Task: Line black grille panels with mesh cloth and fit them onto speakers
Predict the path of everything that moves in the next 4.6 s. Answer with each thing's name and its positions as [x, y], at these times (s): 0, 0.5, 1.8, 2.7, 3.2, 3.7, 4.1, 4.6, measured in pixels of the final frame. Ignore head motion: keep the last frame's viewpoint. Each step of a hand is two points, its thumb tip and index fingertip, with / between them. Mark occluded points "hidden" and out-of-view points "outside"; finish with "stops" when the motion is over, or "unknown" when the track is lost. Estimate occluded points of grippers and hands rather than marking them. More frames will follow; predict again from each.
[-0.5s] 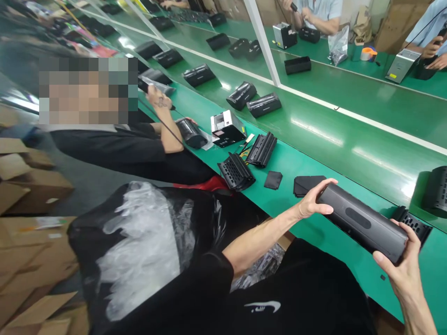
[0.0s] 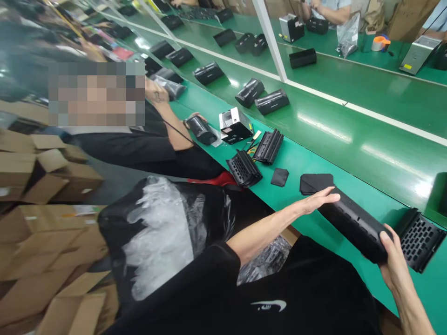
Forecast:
black speaker: [354, 224] [363, 225] [393, 148] [378, 166] stops
black perforated grille panel: [421, 241] [421, 241] [421, 241] [327, 226] [322, 225] [317, 226] stops
black mesh cloth: hidden hidden hidden hidden [323, 183] [329, 189] [351, 186] [348, 213]
left hand: [341, 199]/[341, 187] [336, 221]/[346, 188] [384, 201]/[397, 199] [321, 212]/[324, 213] [318, 216]/[317, 213] [327, 192]/[331, 180] [325, 197]/[327, 180] [344, 205]/[348, 200]
right hand: [381, 231]/[384, 222] [375, 255]/[393, 234] [391, 161]/[383, 170] [337, 232]/[338, 233] [329, 183]/[333, 186] [332, 188]/[337, 191] [356, 189]/[356, 192] [351, 203]/[351, 208]

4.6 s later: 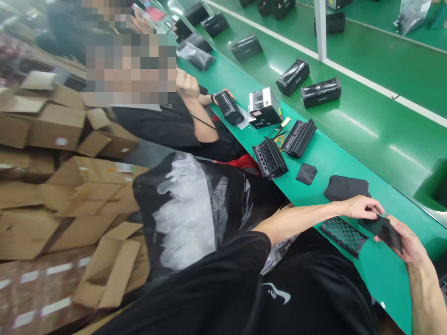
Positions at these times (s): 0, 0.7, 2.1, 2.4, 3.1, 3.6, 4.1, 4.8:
black perforated grille panel: [344, 235] [344, 235] [346, 238] [345, 239] [386, 268] [404, 284] [420, 298] [420, 296]
black mesh cloth: [383, 230] [371, 237] [348, 235] [345, 235] [384, 265] [399, 280] [413, 292] [413, 290]
left hand: [380, 220]/[383, 214] [364, 233]/[363, 222] [324, 230]/[333, 232] [334, 218]/[335, 214] [367, 251]/[376, 226] [382, 253]/[391, 236] [402, 272]/[406, 243] [406, 267]/[408, 245]
right hand: [389, 220]/[384, 223] [380, 225]/[379, 239] [361, 257]/[357, 247] [365, 239]/[369, 237] [405, 280]/[409, 269] [422, 300]/[424, 296] [433, 317]/[438, 314] [441, 314]/[440, 315]

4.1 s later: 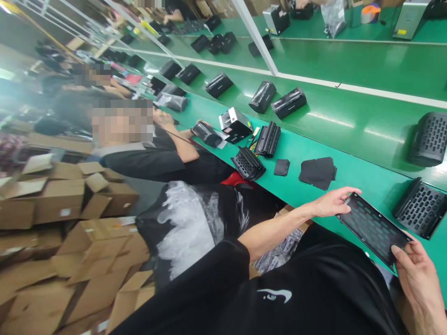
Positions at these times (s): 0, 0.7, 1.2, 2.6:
black perforated grille panel: [374, 230] [375, 229] [374, 229] [365, 215]
black mesh cloth: [374, 230] [375, 229] [374, 229] [363, 215]
left hand: [356, 214]/[363, 194] [359, 209]/[365, 195] [356, 206]/[363, 194] [353, 198]/[357, 183]
right hand: [392, 244]/[401, 243] [400, 241]/[405, 244] [397, 238]/[400, 237] [398, 232]/[397, 226]

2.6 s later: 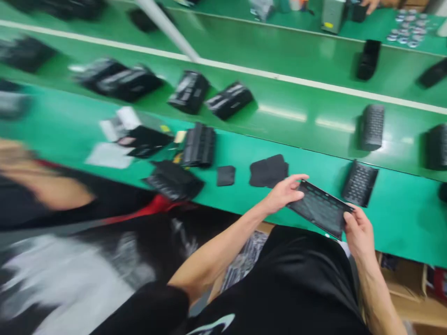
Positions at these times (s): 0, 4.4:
left hand: [306, 196]/[312, 178] [303, 195]/[309, 158]

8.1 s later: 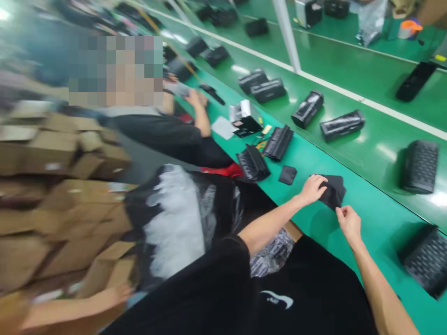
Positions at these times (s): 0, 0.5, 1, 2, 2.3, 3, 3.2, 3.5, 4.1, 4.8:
black mesh cloth: [331, 193] [331, 186] [333, 186] [333, 187] [334, 187] [332, 191] [333, 194] [347, 200] [389, 254] [388, 267]
left hand: [323, 188]/[326, 184] [316, 187]/[316, 177] [317, 186]/[317, 176] [321, 187]/[317, 174] [321, 189]/[317, 175] [321, 188]/[317, 175] [320, 188]/[316, 175] [318, 187]/[315, 175] [333, 195]/[342, 183] [395, 247]/[388, 246]
right hand: [334, 205]/[336, 212] [327, 197]/[333, 198] [329, 195]/[334, 198] [335, 193]/[336, 198] [329, 194]/[332, 197] [335, 198]/[337, 202] [345, 198]/[346, 204] [366, 211]/[371, 213] [405, 262]/[399, 249] [399, 275]/[389, 272]

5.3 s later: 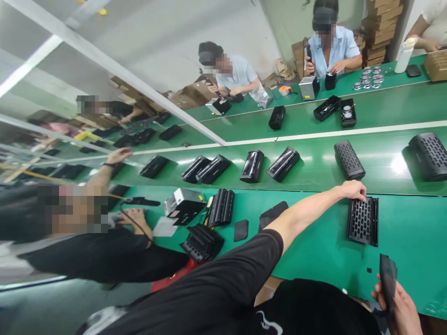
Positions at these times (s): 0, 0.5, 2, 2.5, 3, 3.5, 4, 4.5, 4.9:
black mesh cloth: [388, 284] [415, 255] [349, 272] [326, 256] [334, 259] [336, 259] [336, 255] [339, 258] [340, 258]
black perforated grille panel: [362, 221] [350, 224] hidden [316, 261] [325, 262] [327, 263] [328, 260] [331, 263] [332, 262]
left hand: [366, 202]/[363, 198] [343, 206]/[340, 200] unknown
right hand: [381, 280]/[378, 277] [408, 259]/[409, 266] [354, 266]/[363, 262] [329, 259]/[343, 241] [349, 255]/[364, 248] [351, 252]/[364, 260] [357, 253]/[367, 255] [362, 254]/[371, 253] [364, 256]/[372, 255]

